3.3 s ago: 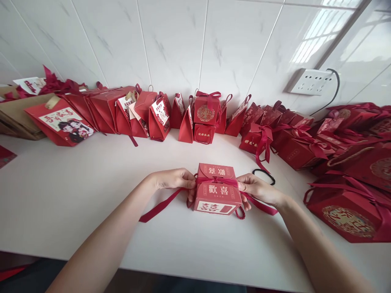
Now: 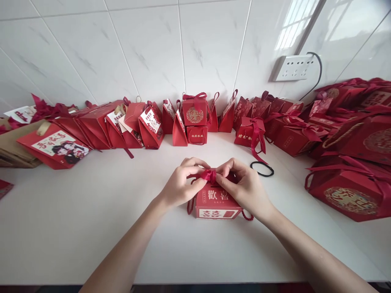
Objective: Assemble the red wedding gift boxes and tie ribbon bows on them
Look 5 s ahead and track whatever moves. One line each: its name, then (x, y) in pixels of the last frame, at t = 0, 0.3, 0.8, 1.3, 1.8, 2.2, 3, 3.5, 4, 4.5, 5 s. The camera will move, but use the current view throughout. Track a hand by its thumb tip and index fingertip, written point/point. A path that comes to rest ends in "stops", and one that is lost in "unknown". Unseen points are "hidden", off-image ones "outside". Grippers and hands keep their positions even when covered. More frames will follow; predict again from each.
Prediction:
left hand: (209, 177)/(212, 181) (216, 180)/(215, 185) (211, 173)/(218, 181) (210, 175)/(214, 188) (209, 177)/(209, 193) (206, 176)/(203, 193) (203, 185)/(193, 192) (203, 175)/(199, 184) (205, 176)/(195, 189) stops
right hand: (214, 174)/(224, 179) (216, 175)/(225, 179) (218, 176)/(225, 180) (218, 176)/(222, 178) (220, 183)/(219, 184) (223, 178)/(221, 184) (226, 194)/(234, 194) (220, 185)/(222, 179) (217, 194)/(218, 185) (219, 195)/(218, 196) (222, 199)/(226, 201)

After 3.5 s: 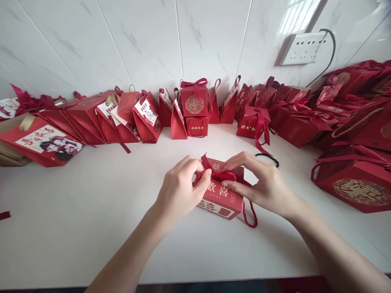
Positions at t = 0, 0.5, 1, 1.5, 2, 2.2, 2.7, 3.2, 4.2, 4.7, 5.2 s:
red gift box with Chinese characters, white label and ribbon: (220, 191) (219, 191) (218, 191) (217, 192) (218, 196) (218, 197) (225, 203) (219, 180) (214, 193) (218, 193) (221, 194)
left hand: (206, 170)/(202, 181) (209, 171)/(198, 186) (207, 174)/(199, 186) (208, 171)/(199, 186) (207, 173)/(194, 186) (206, 174)/(193, 185) (210, 182)/(196, 190) (205, 165)/(195, 177) (202, 166)/(194, 171) (212, 178)/(218, 177) (214, 184)/(222, 181)
right hand: (225, 181)/(227, 174) (222, 191)/(224, 181) (225, 191)/(223, 193) (228, 196)/(232, 197) (238, 198)/(242, 198) (242, 198)/(246, 198) (240, 181)/(246, 185) (236, 161)/(242, 168) (243, 191)/(251, 192) (238, 179)/(243, 184) (244, 154)/(234, 159)

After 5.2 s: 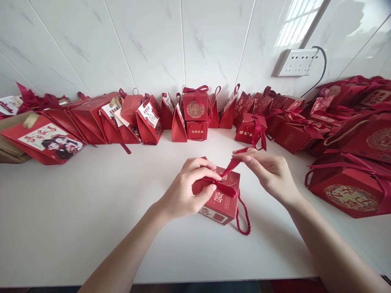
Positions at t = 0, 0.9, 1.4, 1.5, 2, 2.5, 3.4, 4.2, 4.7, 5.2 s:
red gift box with Chinese characters, white label and ribbon: (219, 195) (221, 196) (217, 194) (217, 194) (217, 194) (218, 194) (218, 198) (215, 196) (215, 194) (210, 186)
left hand: (213, 186)/(220, 183) (215, 184)/(222, 178) (201, 164)/(198, 166) (199, 161)/(186, 178) (207, 173)/(195, 182) (208, 173)/(194, 184) (208, 180)/(186, 189) (204, 203)/(194, 177) (177, 152)/(171, 142) (195, 186)/(192, 147)
right hand: (242, 158)/(233, 163) (238, 157)/(245, 178) (227, 184)/(240, 188) (228, 184)/(241, 188) (229, 184)/(246, 198) (229, 187)/(243, 193) (231, 183)/(246, 193) (247, 149)/(252, 165) (251, 160)/(256, 178) (235, 162)/(226, 175)

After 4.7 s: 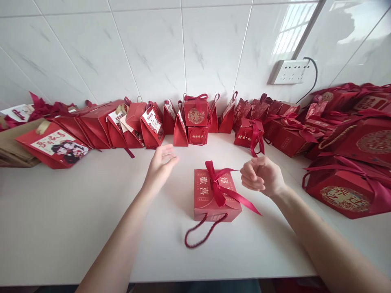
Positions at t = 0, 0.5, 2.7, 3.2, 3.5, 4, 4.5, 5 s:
red gift box with Chinese characters, white label and ribbon: (215, 195) (211, 188) (128, 168) stops
red gift box with round gold emblem and ribbon bow: (346, 189) (346, 189) (346, 189) (342, 184) (250, 180) (211, 193) stops
left hand: (179, 155)/(173, 147) (196, 187)/(193, 151) (189, 168)/(185, 144) (198, 182)/(204, 172) (197, 179)/(202, 170) (190, 169)/(191, 166) (202, 187)/(190, 202) (200, 179)/(190, 181)
right hand: (248, 162)/(254, 179) (234, 164)/(226, 177) (309, 139)/(299, 144) (343, 175)/outside (262, 190)/(270, 159) (228, 152)/(233, 173) (226, 171)/(236, 187) (227, 175)/(233, 196)

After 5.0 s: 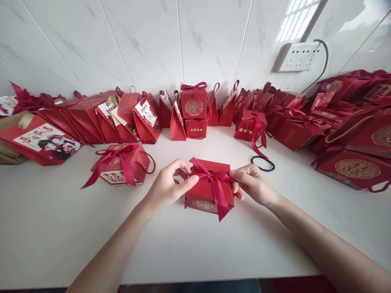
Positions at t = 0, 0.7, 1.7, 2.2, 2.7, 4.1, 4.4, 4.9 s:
left hand: (197, 176)/(187, 178) (197, 212)/(193, 213) (178, 239)/(172, 244) (192, 167)/(181, 188) (191, 171)/(180, 188) (192, 171)/(179, 183) (191, 173)/(177, 183) (195, 170)/(190, 179)
right hand: (227, 172)/(234, 195) (224, 175)/(232, 197) (225, 176)/(233, 196) (224, 175)/(236, 194) (228, 172)/(237, 193) (228, 171)/(237, 193) (228, 171)/(237, 193) (220, 205)/(219, 157)

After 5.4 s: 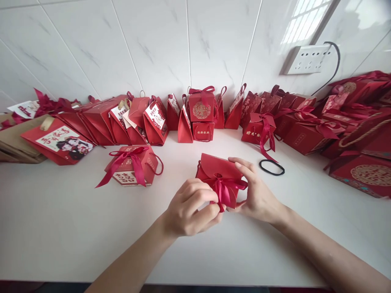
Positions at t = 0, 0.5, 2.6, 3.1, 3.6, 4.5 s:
red gift box with Chinese characters, white label and ribbon: (132, 166) (132, 166) (132, 166) (132, 166) (132, 166) (223, 151)
red gift box with round gold emblem and ribbon bow: (220, 181) (217, 188) outside hidden hidden hidden
left hand: (215, 202)/(216, 213) (191, 170)/(192, 169) unknown
right hand: (223, 199)/(233, 163) (228, 198)/(232, 159) outside unknown

